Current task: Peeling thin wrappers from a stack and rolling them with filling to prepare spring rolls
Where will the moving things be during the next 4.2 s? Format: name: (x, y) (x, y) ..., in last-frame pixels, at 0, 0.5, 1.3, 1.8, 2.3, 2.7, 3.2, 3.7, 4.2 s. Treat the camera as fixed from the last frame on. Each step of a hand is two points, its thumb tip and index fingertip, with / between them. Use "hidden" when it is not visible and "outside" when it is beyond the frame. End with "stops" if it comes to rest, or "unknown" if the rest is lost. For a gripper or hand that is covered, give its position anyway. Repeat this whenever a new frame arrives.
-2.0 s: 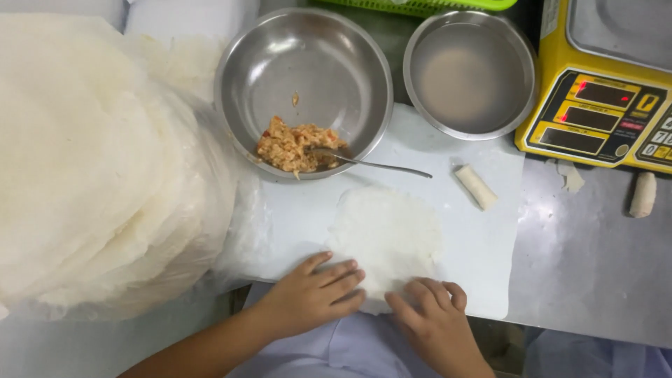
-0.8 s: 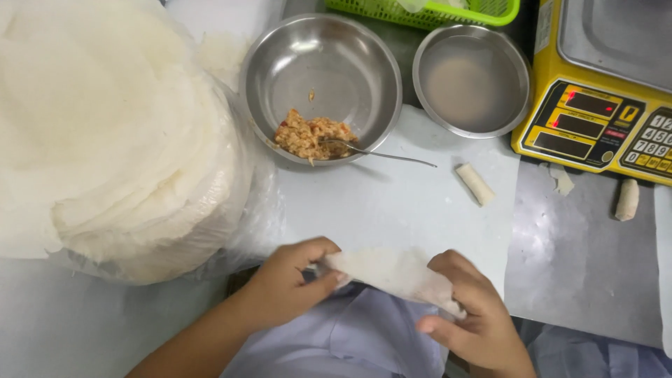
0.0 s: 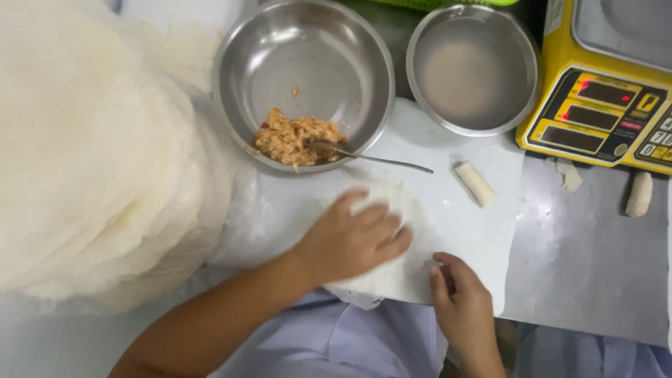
thin wrapper for a spring roll: (383, 257) (359, 225) stops
metal fork: (368, 159) (368, 159) (368, 159) (343, 146) (348, 130) (351, 135) (407, 211) (426, 276) (388, 281)
portion of orange filling: hidden hidden hidden hidden (324, 143) (328, 155) (372, 231) (366, 274) (363, 278)
left hand: (393, 234)/(404, 233) (362, 293)/(385, 284) (365, 289)/(383, 281) (371, 293)/(381, 280) (335, 209)/(330, 181) (330, 204)/(330, 174) (330, 275)/(344, 266) (338, 283)/(341, 295) (339, 286)/(346, 293)
right hand: (433, 270)/(434, 258) (459, 124)/(464, 97) (370, 210)/(373, 167) (370, 163)/(362, 153) (419, 135)/(386, 140) (402, 137)/(389, 148) (431, 222)/(419, 218) (439, 279)/(455, 287) (400, 283)/(420, 288)

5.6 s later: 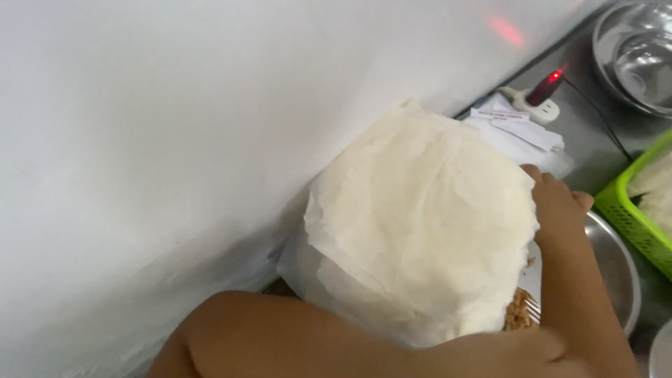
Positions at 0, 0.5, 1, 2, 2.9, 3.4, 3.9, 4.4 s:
right hand: (516, 197)/(518, 182) (550, 189)/(547, 171) (563, 189)/(585, 153) (586, 186)/(574, 196) outside outside outside (583, 268)/(593, 251)

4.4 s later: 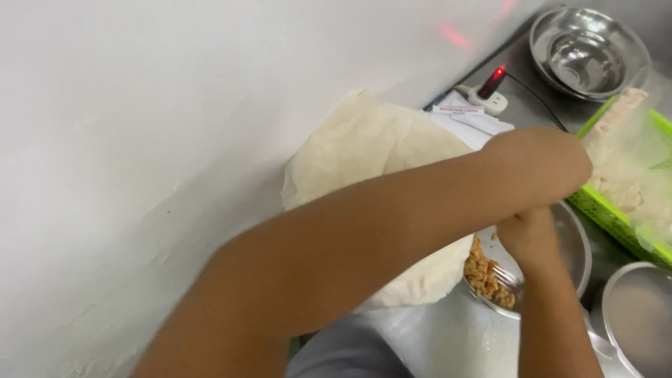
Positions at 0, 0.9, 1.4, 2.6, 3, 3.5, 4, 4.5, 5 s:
thin wrapper for a spring roll: (478, 347) (478, 347) outside outside outside (468, 377) (463, 373) outside (486, 368)
left hand: (545, 180)/(548, 197) outside outside outside outside outside (438, 372)/(451, 372) outside outside
right hand: (526, 219)/(533, 205) outside outside outside outside outside outside outside outside

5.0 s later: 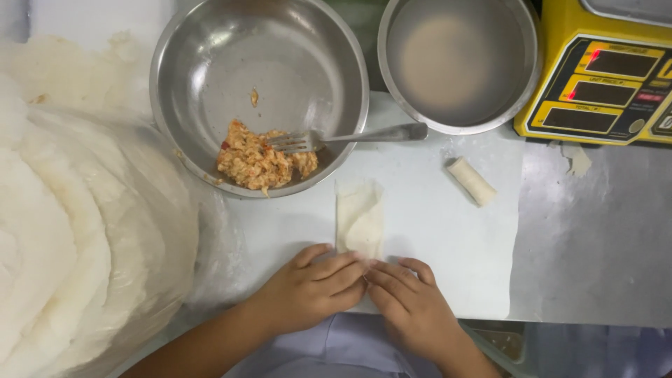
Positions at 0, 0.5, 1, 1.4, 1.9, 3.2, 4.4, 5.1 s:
thin wrapper for a spring roll: (360, 226) (360, 222) (360, 232) (359, 231) (357, 245) (362, 220) (361, 212) (359, 201)
left hand: (355, 283)/(356, 287) (355, 283)/(359, 283) (357, 287)/(362, 282) (352, 284)/(357, 280) (353, 283)/(359, 273) (352, 258)/(354, 245) (348, 224)/(355, 218) (346, 212)/(353, 198)
right hand: (380, 293)/(370, 287) (381, 276)/(366, 257) (385, 236)/(377, 194) (389, 210)/(390, 167) (354, 220)/(336, 184) (376, 255)/(369, 244) (375, 227)/(371, 221) (379, 208)/(368, 199)

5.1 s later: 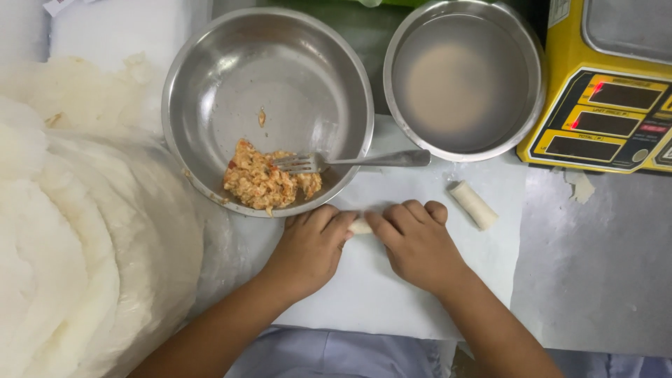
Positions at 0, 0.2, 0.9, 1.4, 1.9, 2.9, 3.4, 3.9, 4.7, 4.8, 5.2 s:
thin wrapper for a spring roll: (360, 226) (357, 222) (363, 195) (364, 192) (350, 247) (495, 200) (492, 209) stops
finished spring roll: (474, 206) (474, 206) (474, 206) (474, 206) (474, 206) (515, 205) (509, 211) (513, 216) stops
thin round wrapper: hidden hidden hidden hidden hidden hidden hidden outside outside outside (369, 274)
left hand: (347, 232)/(354, 217) (345, 229)/(346, 203) (366, 241)/(357, 187) (363, 234)/(356, 183) (338, 310)/(338, 275) outside outside outside outside outside (316, 253)/(308, 231)
right hand: (380, 228)/(370, 218) (383, 224)/(363, 216) (390, 213)/(372, 176) (392, 213)/(370, 174) (357, 256)/(352, 233) (489, 205)/(527, 184) (509, 230)/(520, 209) (422, 370)/(404, 304) outside outside (398, 326)/(399, 288)

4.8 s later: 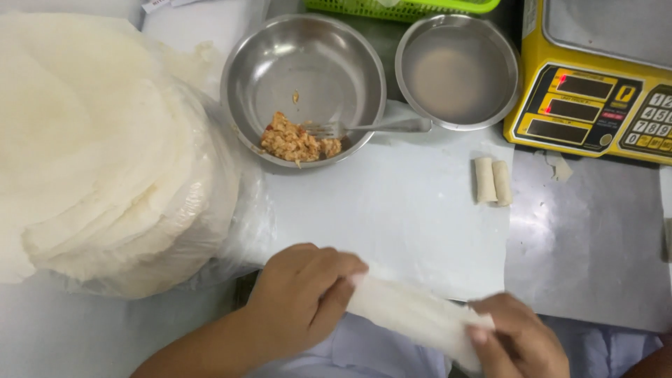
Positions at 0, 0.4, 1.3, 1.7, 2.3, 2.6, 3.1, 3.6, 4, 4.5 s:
thin round wrapper: (415, 317) (376, 237) (399, 317) (423, 258) (368, 219) (367, 222) (380, 234) (399, 322) (364, 244) (371, 229)
left hand: (350, 273)/(362, 265) (334, 204)/(326, 191) (345, 299)/(360, 290) (339, 221)/(364, 221) (366, 282)/(367, 282) (373, 275)/(365, 284) (355, 255)/(347, 224) (341, 288)/(350, 267) (324, 226)/(318, 226) (322, 218)/(323, 203)
right hand: (472, 322)/(471, 315) (401, 286)/(403, 247) (457, 335)/(443, 324) (485, 285)/(488, 286) (388, 291)/(378, 286) (416, 250)/(416, 228) (415, 203)/(410, 201) (449, 336)/(453, 323) (408, 206)/(409, 197) (415, 190)/(416, 173)

